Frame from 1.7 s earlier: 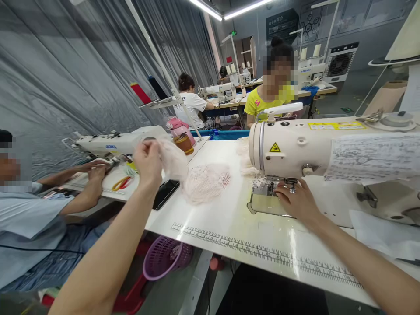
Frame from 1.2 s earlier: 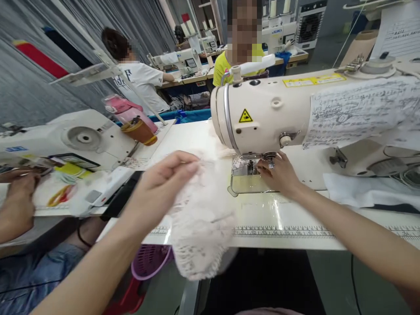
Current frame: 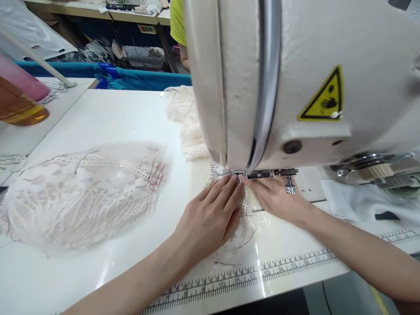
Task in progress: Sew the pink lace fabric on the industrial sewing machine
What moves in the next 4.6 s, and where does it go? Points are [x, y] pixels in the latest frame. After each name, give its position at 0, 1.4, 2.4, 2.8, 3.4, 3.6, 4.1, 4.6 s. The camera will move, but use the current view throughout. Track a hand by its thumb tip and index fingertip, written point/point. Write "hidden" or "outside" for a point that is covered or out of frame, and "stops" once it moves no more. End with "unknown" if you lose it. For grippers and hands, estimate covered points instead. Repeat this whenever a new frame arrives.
pale pink lace piece: [238, 223] [238, 221] [227, 207] [232, 198] [232, 192] [233, 189] [229, 188] [233, 188]
left hand: [239, 210]/[248, 188] [242, 205]/[245, 181] [219, 249]/[226, 246] [240, 225]/[234, 217] [232, 207]/[236, 212] [236, 214]/[245, 207] [231, 211]/[241, 206] [236, 211]/[248, 200]
right hand: [258, 187]/[239, 179] [261, 188]/[246, 175] [254, 230]/[251, 219] [254, 214]/[252, 213] [249, 210]/[249, 213] [251, 209]/[247, 210] [250, 207]/[244, 210] [255, 198]/[250, 199]

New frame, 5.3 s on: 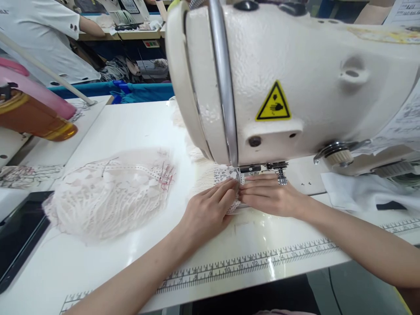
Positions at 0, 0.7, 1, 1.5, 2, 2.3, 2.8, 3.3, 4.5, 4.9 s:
left hand: [232, 202]/[238, 195] [223, 195]/[232, 182] [228, 195]/[236, 179] [233, 200]/[243, 182] [236, 195]/[244, 179] [233, 194]/[239, 191] [226, 192]/[237, 184] [225, 193]/[238, 180] [235, 195]/[239, 178] [235, 197]/[244, 183]
right hand: [247, 199]/[242, 200] [246, 191]/[238, 196] [248, 189]/[240, 193] [255, 183]/[246, 185] [252, 179]/[244, 182] [255, 181]/[242, 183] [247, 189]/[235, 193] [247, 190]/[236, 194] [252, 181]/[243, 181] [251, 180]/[244, 182]

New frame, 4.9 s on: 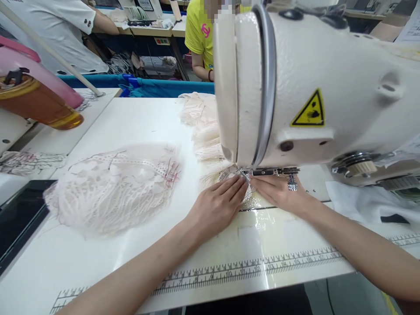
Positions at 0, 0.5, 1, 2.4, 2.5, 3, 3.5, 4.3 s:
pale pink lace piece: [228, 174] [224, 171] [225, 170] [219, 167] stops
left hand: [241, 199]/[250, 185] [234, 194]/[241, 183] [235, 194]/[245, 183] [240, 194]/[244, 179] [240, 194]/[244, 178] [241, 194]/[247, 180] [241, 194]/[244, 180] [239, 192]/[243, 177]
right hand: [259, 183]/[250, 185] [256, 189]/[242, 189] [255, 190]/[242, 192] [258, 182]/[243, 179] [259, 181]/[245, 177] [256, 184]/[246, 178] [250, 192]/[245, 182] [248, 193]/[246, 176]

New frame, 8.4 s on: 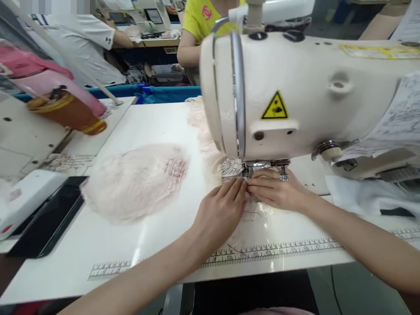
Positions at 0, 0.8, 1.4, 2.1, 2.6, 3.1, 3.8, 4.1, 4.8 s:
pale pink lace piece: [238, 214] [236, 200] [233, 199] [232, 192] [237, 185] stops
left hand: [244, 195]/[247, 182] [239, 183]/[245, 173] [239, 184]/[245, 172] [211, 225]/[231, 219] [230, 192]/[236, 194] [237, 187]/[238, 192] [230, 191]/[246, 179] stops
right hand: [254, 192]/[247, 190] [254, 186]/[245, 180] unknown

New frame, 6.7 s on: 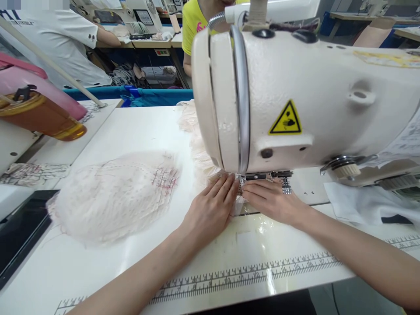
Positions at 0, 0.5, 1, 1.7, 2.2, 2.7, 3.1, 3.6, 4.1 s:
left hand: [232, 201]/[239, 185] [234, 203]/[244, 187] [234, 200]/[244, 187] [225, 197]/[238, 186] [233, 206]/[227, 211] [233, 212]/[244, 184] [235, 211]/[244, 188] stops
right hand: [254, 195]/[244, 198] [255, 188]/[251, 188] [256, 187]/[249, 187] [251, 194]/[242, 197] [246, 207]/[244, 211] [247, 211]/[239, 215] [246, 210]/[239, 214] [248, 208]/[240, 212] [254, 198]/[248, 207]

